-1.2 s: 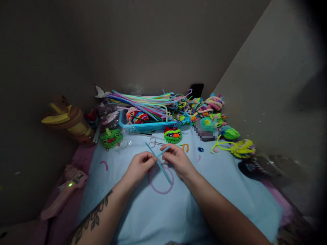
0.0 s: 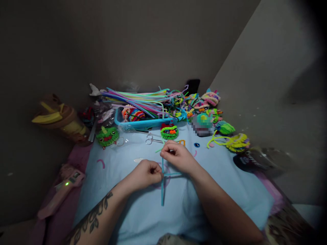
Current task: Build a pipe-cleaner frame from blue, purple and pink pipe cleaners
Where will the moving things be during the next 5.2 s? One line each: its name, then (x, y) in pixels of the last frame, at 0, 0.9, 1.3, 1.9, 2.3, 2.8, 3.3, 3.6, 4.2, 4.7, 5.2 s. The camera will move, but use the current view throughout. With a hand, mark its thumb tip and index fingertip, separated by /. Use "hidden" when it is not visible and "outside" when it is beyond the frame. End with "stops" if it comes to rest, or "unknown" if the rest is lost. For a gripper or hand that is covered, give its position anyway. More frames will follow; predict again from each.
blue pipe-cleaner frame: (163, 175) (141, 146) (140, 146) (142, 146) (136, 143) (138, 145) (151, 152) (152, 151) (151, 153) (150, 150) (152, 153)
short light green pipe cleaner: hidden (165, 145) (164, 144) (167, 141) (188, 137) (168, 148) (152, 153) (153, 153) (151, 155) (148, 154) (151, 157)
left hand: (159, 177)/(160, 181) (142, 145)/(141, 149) (141, 145)/(140, 149) (142, 146)/(142, 150) (137, 143)/(137, 147) (139, 144)/(139, 148) (152, 154)/(152, 157) (153, 153)/(153, 155) (153, 152)/(151, 158) (151, 150)/(150, 157) (153, 153)/(151, 159)
right hand: (161, 153)/(163, 158) (168, 149)/(166, 148) (169, 147)/(167, 145) (169, 143)/(175, 143) (189, 138)/(190, 137) (168, 147)/(170, 145) (155, 152)/(159, 151) (155, 152)/(160, 150) (153, 155)/(156, 151) (156, 155)/(156, 151) (161, 147)/(159, 148)

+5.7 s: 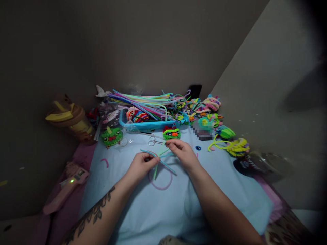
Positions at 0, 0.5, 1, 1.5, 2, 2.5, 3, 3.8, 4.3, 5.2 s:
blue pipe-cleaner frame: (158, 157) (167, 173) (166, 169) (150, 148) (145, 146) (151, 149) (152, 151) (151, 152) hidden hidden
short light green pipe cleaner: (158, 160) (167, 176) (165, 173) (150, 150) (147, 148) (151, 151) (152, 153) (152, 155) hidden hidden
left hand: (161, 159)/(159, 164) (168, 173)/(160, 179) (167, 169)/(160, 177) (151, 148)/(149, 154) (146, 145)/(146, 151) (153, 150)/(153, 155) (153, 150)/(153, 157) (153, 153)/(153, 157) (151, 160)/(153, 163) unknown
right hand: (168, 144)/(165, 143) (165, 152)/(160, 154) (161, 150)/(161, 153) (172, 139)/(164, 141) (154, 156)/(155, 156) (156, 156)/(161, 159) (156, 156)/(161, 158) (161, 146)/(158, 143) (138, 156)/(139, 157) (130, 160)/(126, 150)

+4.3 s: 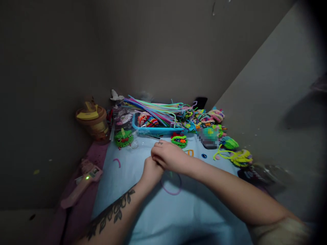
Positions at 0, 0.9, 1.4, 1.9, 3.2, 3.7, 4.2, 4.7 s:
blue pipe-cleaner frame: hidden hidden (156, 148) (157, 150) (168, 158) stops
short light green pipe cleaner: hidden hidden (155, 148) (158, 150) (169, 160) stops
right hand: (154, 157)/(154, 158) (147, 160)/(143, 150) unknown

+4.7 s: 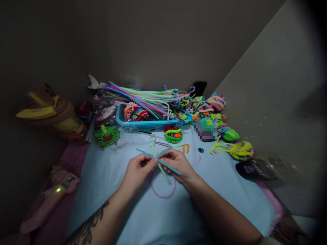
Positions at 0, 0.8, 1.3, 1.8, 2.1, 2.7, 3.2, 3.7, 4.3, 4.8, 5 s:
blue pipe-cleaner frame: (157, 159) (154, 157) (149, 152) (148, 154) (150, 156) (153, 159) stops
short light green pipe cleaner: (158, 163) (154, 161) (150, 157) (149, 158) (150, 161) (154, 163) (155, 165) (155, 169) (155, 171) (153, 172) (153, 173)
left hand: (159, 159)/(155, 164) (155, 156)/(151, 162) (150, 152)/(147, 155) (149, 152)/(145, 158) (152, 155)/(148, 161) (155, 160)/(154, 163) (155, 161)/(154, 165) (153, 163)/(154, 167) (158, 163)/(158, 165) (158, 162)/(155, 171) (158, 161)/(157, 170)
right hand: (159, 159)/(160, 159) (158, 161)/(156, 159) (161, 158)/(165, 155) (161, 169)/(157, 167) (162, 162)/(156, 162) (160, 161)/(155, 162) (162, 161)/(156, 165) (158, 163)/(153, 159) (161, 160)/(157, 162) (161, 159)/(156, 160) (161, 159)/(156, 158)

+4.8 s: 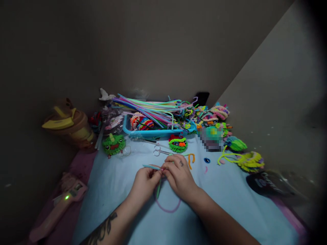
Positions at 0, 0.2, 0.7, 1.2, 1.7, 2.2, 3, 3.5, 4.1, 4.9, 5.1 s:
blue pipe-cleaner frame: (160, 170) (161, 169) (162, 172) (158, 165) (165, 173) (170, 180) (160, 164) (152, 158) (155, 160) stops
short light green pipe cleaner: (159, 182) (159, 183) (160, 186) (158, 172) (164, 176) (168, 182) (160, 168) (153, 161) (156, 162) (154, 162) (155, 166)
left hand: (163, 171)/(161, 181) (164, 171)/(163, 181) (165, 172)/(162, 184) (161, 163)/(162, 170) (169, 172)/(167, 182) (172, 179)/(170, 188) (162, 165)/(162, 171) (154, 160)/(155, 167) (158, 164)/(156, 162) (156, 163)/(156, 165) (156, 162)/(157, 165)
right hand: (167, 169)/(162, 169) (166, 168)/(162, 168) (168, 169)/(164, 172) (176, 163)/(174, 155) (176, 157)/(175, 159) (176, 162)/(179, 159) (178, 157)/(175, 154) (157, 177)/(161, 177) (161, 173)/(165, 175) (159, 173)/(161, 174) (175, 160)/(175, 158)

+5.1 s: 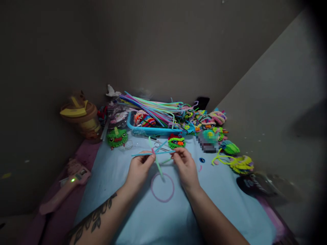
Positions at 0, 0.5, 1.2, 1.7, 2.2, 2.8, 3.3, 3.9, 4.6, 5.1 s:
blue pipe-cleaner frame: (154, 154) (162, 164) (164, 166) (164, 166) (163, 167) (163, 171) (159, 156) (179, 134) (180, 126) (180, 124)
short light green pipe cleaner: (155, 159) (162, 171) (163, 171) (164, 170) (163, 170) (165, 159) (159, 160) (177, 138) (183, 120) (180, 126)
left hand: (156, 155)/(156, 157) (163, 165)/(166, 168) (164, 167)/(167, 170) (165, 169)/(166, 173) (162, 169)/(165, 172) (162, 169)/(160, 172) (160, 158)/(160, 162) (177, 137)/(175, 142) (179, 128)/(178, 128) (181, 125)/(177, 131)
right hand: (174, 155)/(173, 153) (169, 162)/(164, 160) (170, 163)/(166, 162) (172, 164)/(167, 166) (168, 164)/(166, 165) (167, 164)/(166, 166) (170, 158)/(168, 151) (185, 134)/(180, 137) (177, 123)/(178, 127) (187, 125)/(185, 122)

